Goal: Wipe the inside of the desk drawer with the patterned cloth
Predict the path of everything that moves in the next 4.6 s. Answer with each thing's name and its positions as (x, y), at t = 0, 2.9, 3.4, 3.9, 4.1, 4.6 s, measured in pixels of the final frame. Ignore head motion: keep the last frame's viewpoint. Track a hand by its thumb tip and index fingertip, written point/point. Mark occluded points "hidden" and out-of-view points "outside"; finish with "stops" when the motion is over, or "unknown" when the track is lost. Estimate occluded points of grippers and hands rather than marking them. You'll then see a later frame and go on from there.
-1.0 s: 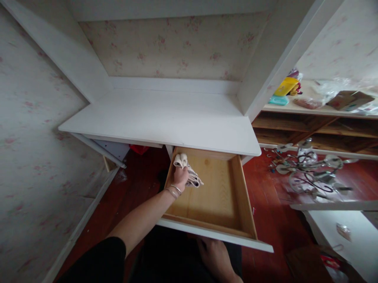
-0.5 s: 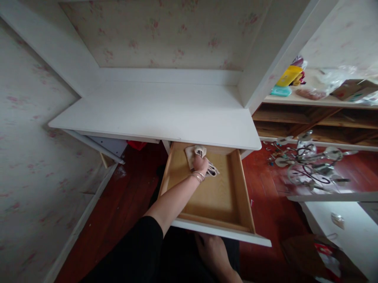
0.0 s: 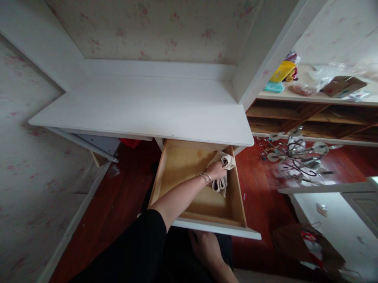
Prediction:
cream patterned cloth: (221, 169) (213, 159) (225, 183) (210, 209) (177, 202) (169, 176)
left hand: (228, 171)/(228, 166) (222, 162)/(221, 160) (225, 194)/(228, 190) (203, 218)/(204, 217) (173, 211)/(172, 211) (170, 175)/(168, 180)

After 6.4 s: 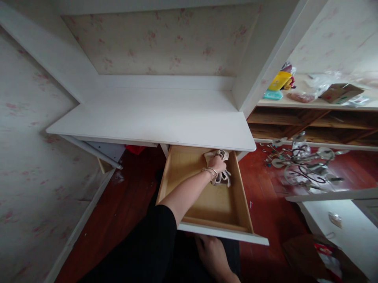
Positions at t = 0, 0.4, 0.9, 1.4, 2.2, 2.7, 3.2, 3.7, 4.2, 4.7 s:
cream patterned cloth: (219, 165) (229, 177) (219, 214) (170, 195) (183, 171) (183, 162) (203, 180) (229, 204) (183, 205) hidden
left hand: (227, 167)/(227, 164) (232, 185)/(233, 179) (215, 221)/(216, 220) (170, 196)/(171, 196) (181, 171)/(186, 168) (182, 159)/(182, 156) unknown

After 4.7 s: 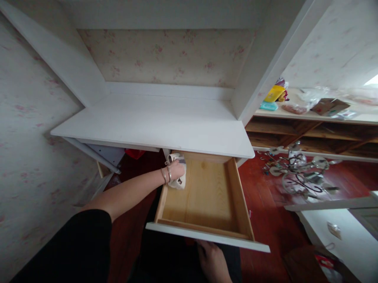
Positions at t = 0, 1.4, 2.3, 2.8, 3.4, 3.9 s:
cream patterned cloth: hidden (174, 160) (165, 218) (245, 229) (248, 216) (236, 169)

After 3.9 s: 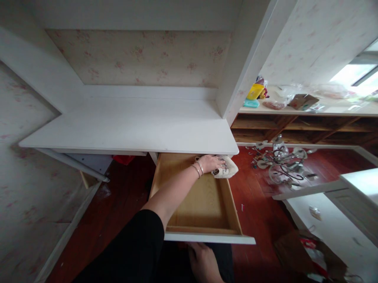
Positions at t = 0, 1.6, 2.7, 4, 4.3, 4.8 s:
cream patterned cloth: (222, 167) (151, 200) hidden (240, 223) (233, 204) (227, 170)
left hand: (219, 167)/(225, 170) (146, 205)/(151, 211) unknown

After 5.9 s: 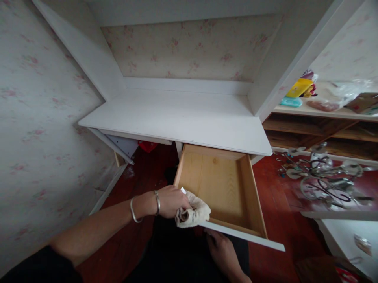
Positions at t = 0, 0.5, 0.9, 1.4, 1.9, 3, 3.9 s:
cream patterned cloth: (191, 209) (179, 181) (185, 155) (181, 179) (183, 199) hidden (255, 175)
wooden drawer with white front: (219, 194) (220, 192) (218, 192) (217, 189) stops
left hand: (184, 211)/(192, 215) (176, 188)/(185, 188) (182, 160)/(191, 156) (175, 188)/(185, 181) (177, 209)/(184, 203) unknown

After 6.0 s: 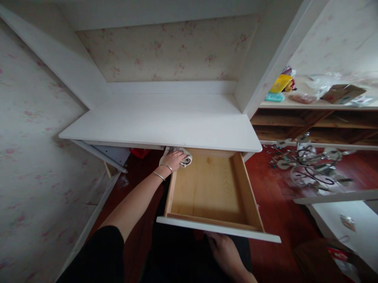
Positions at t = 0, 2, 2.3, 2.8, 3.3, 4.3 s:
cream patterned cloth: (179, 157) (201, 189) (170, 174) (142, 202) (161, 205) (185, 155)
wooden drawer with white front: (212, 193) (212, 174) (212, 171) (210, 162) (205, 157) (206, 155)
left hand: (179, 161)/(188, 157) (207, 198)/(216, 189) (167, 183)/(174, 172) (139, 196)/(134, 195) (155, 196)/(154, 196) (184, 149)/(183, 149)
right hand: (212, 239)/(203, 233) (208, 201)/(205, 195) (207, 197)/(203, 194) (206, 177)/(203, 176) (204, 158)/(203, 158) (246, 137)/(255, 137)

